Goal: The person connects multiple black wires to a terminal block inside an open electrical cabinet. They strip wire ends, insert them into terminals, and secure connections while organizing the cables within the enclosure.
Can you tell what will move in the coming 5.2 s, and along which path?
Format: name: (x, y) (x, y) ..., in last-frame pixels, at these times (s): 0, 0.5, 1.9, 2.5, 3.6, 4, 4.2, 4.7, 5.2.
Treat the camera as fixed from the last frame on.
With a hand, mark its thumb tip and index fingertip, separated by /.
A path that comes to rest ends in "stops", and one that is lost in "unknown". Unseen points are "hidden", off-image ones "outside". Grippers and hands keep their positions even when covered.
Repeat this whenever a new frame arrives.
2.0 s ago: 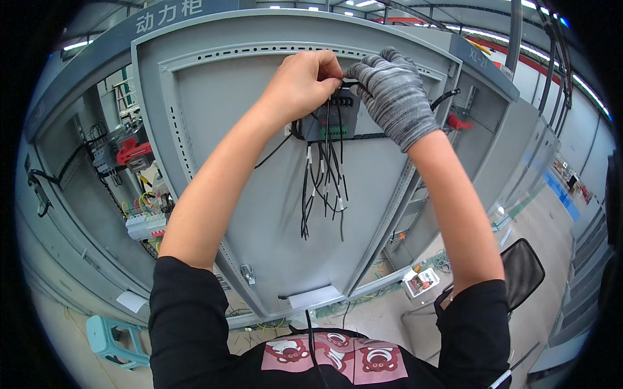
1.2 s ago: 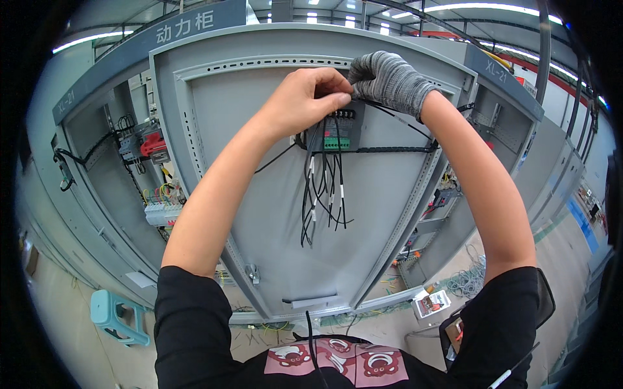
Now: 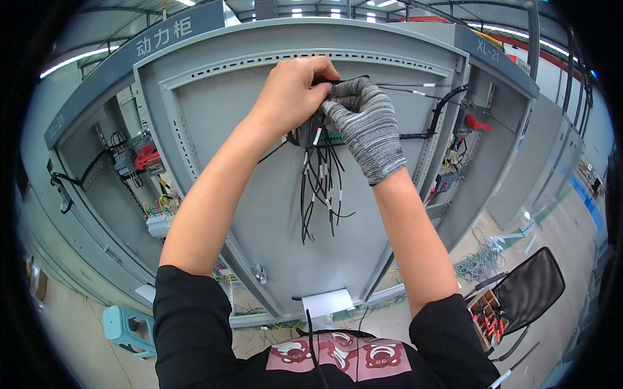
black wire bundle with white labels: (333, 85) (336, 88) (340, 84) (343, 86) (364, 92) (347, 88) (333, 89) (326, 90) (321, 92)
left hand: (326, 86)/(332, 78) (330, 89)/(334, 82) (328, 89)/(330, 83) (331, 90)/(334, 84) (354, 92)/(346, 91) (345, 76)/(339, 75) (299, 150)/(297, 141) (326, 174)/(326, 171) (322, 173)/(328, 163)
right hand: (329, 104)/(332, 96) (365, 153)/(370, 122) (391, 100)/(387, 98) (391, 87)/(387, 86) (393, 105)/(393, 92) (386, 86)/(383, 78) (386, 93)/(383, 85) (357, 78)/(354, 69) (334, 84)/(336, 74)

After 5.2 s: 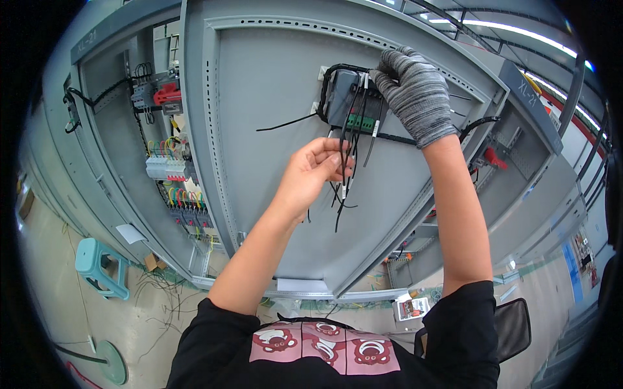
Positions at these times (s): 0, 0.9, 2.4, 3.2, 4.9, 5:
black wire bundle with white labels: (360, 76) (362, 76) (378, 73) (384, 76) stops
left hand: (339, 153)/(347, 146) (341, 144)/(349, 145) (370, 72)/(375, 72) (384, 82)/(381, 75) stops
right hand: (375, 72)/(380, 63) (382, 69)/(383, 60) (387, 75)/(392, 69) (393, 77)/(394, 68) (397, 77)/(393, 65) (398, 72)/(394, 61)

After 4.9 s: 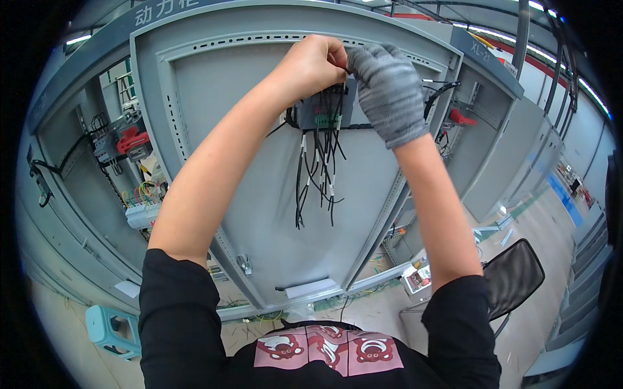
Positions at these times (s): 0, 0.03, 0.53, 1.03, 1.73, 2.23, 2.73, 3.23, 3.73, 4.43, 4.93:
right hand: (360, 68)/(353, 58) (359, 64)/(353, 53) (358, 71)/(357, 66) (411, 107)/(407, 102) (417, 93)/(413, 83) (433, 77)/(424, 78) (435, 87)/(427, 79) (448, 107)/(444, 95) (394, 84)/(377, 75) (383, 89)/(375, 80) (378, 94)/(373, 75)

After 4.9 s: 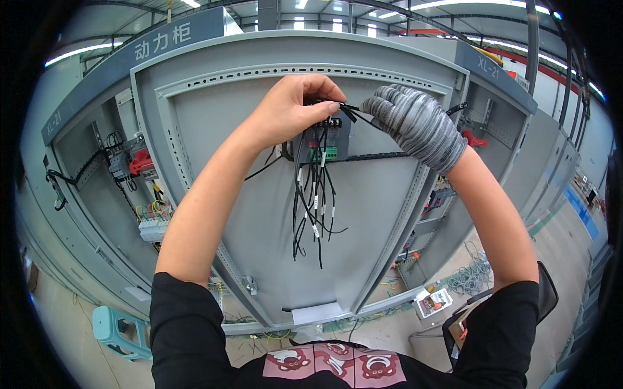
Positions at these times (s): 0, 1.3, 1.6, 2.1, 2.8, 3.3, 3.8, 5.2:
black wire bundle with white labels: (345, 107) (345, 101) (344, 99) (347, 98) (350, 109) (358, 103) (350, 105) (362, 106)
left hand: (337, 107)/(340, 103) (336, 97)/(335, 91) (335, 97)/(334, 96) (339, 95)/(336, 91) (344, 100)/(346, 92) (347, 107)/(352, 99) (347, 113)/(353, 104) (351, 105)/(350, 97)
right hand: (373, 124)/(366, 105) (329, 125)/(330, 110) (342, 135)/(343, 120) (347, 105)/(344, 102) (361, 110)/(361, 101) (371, 87)/(371, 75) (359, 107)/(352, 104) (362, 96)/(364, 108)

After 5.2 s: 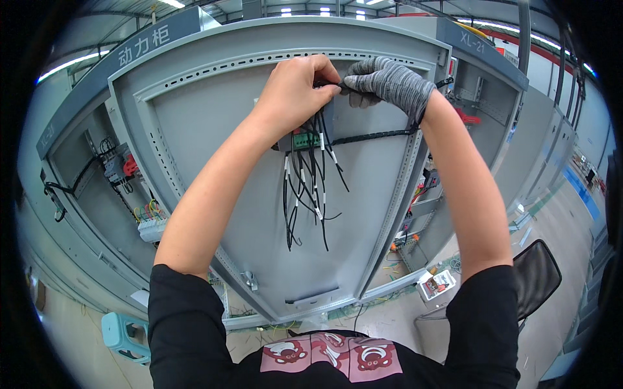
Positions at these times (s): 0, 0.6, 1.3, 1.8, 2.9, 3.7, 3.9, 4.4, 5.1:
black wire bundle with white labels: (343, 88) (332, 80) (315, 82) (306, 85) (305, 86) (301, 90) (301, 91) (300, 83) (294, 92)
left hand: (331, 88)/(330, 80) (323, 78)/(323, 73) (294, 85)/(302, 78) (275, 93)/(286, 85) (283, 88)/(284, 81) (292, 235)/(288, 218) (293, 239)/(293, 237) (286, 243)/(281, 242) (272, 110)/(268, 111)
right hand: (343, 78)/(346, 90) (343, 83)/(341, 73) (339, 78)/(339, 73) (348, 79)/(344, 70) (277, 129)/(280, 120) (292, 222)/(295, 215) (290, 220)/(295, 215) (279, 139)/(285, 155) (390, 96)/(384, 84)

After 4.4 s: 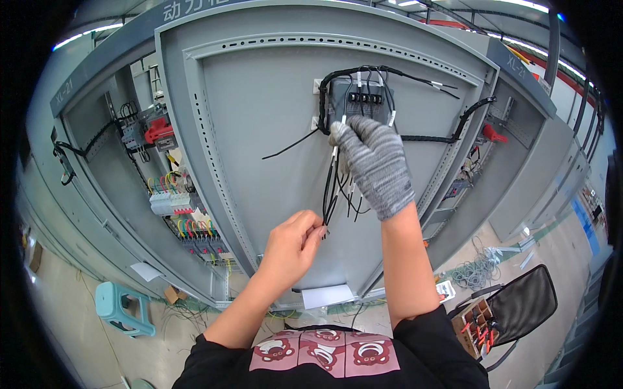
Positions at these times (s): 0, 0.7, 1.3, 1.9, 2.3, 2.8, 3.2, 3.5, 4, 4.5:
black wire bundle with white labels: (362, 72) (368, 79) (351, 76) (355, 76) (361, 76) (378, 80) (373, 78) (367, 79) (362, 78) (362, 80)
left hand: (322, 231)/(316, 229) (343, 92)/(337, 92) (334, 75)/(339, 69) (340, 75)/(346, 71) (343, 75)/(351, 70) (368, 87)/(367, 72) (360, 76)/(365, 73) (352, 81)/(362, 72) stops
right hand: (335, 124)/(336, 141) (456, 104)/(450, 91) (363, 78)/(364, 70) (374, 76)/(371, 69) (379, 77)/(378, 71) (390, 77)/(390, 70) (385, 76)/(385, 69) (381, 88)/(385, 75) (375, 80)/(379, 70) (371, 89)/(380, 74)

